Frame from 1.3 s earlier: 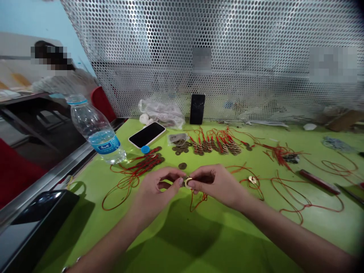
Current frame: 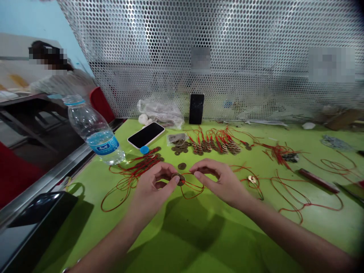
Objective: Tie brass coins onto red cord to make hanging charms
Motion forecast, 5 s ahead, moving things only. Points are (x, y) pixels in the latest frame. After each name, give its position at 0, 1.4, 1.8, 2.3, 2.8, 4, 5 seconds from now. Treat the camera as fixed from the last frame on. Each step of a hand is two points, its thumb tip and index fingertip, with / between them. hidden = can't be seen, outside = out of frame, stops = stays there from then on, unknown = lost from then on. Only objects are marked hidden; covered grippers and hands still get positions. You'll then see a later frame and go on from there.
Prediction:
brass coin: (180, 180) (171, 170) (168, 168) (186, 193) (180, 189) (181, 181) (176, 175)
red cord: (192, 186) (184, 178) (185, 173) (204, 191) (195, 191) (199, 181) (200, 175)
left hand: (180, 178)/(176, 176) (172, 168)/(170, 166) (169, 165)/(168, 164) (187, 189)/(188, 192) (183, 184)/(183, 186) (182, 179)/(182, 177) (177, 173)/(178, 171)
right hand: (193, 175)/(190, 173) (198, 189)/(190, 175) (204, 173)/(195, 171) (218, 184)/(213, 186) (209, 195)/(211, 192) (214, 192)/(211, 185) (217, 177)/(218, 174)

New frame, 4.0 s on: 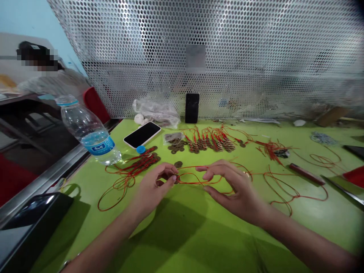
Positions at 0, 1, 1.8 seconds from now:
brass coin: (176, 179) (171, 173) (172, 173)
left hand: (178, 177)/(178, 175) (172, 170)/(173, 169) (173, 171)/(174, 170)
right hand: (208, 187)/(205, 180) (211, 173)/(212, 170) (216, 181)/(221, 183)

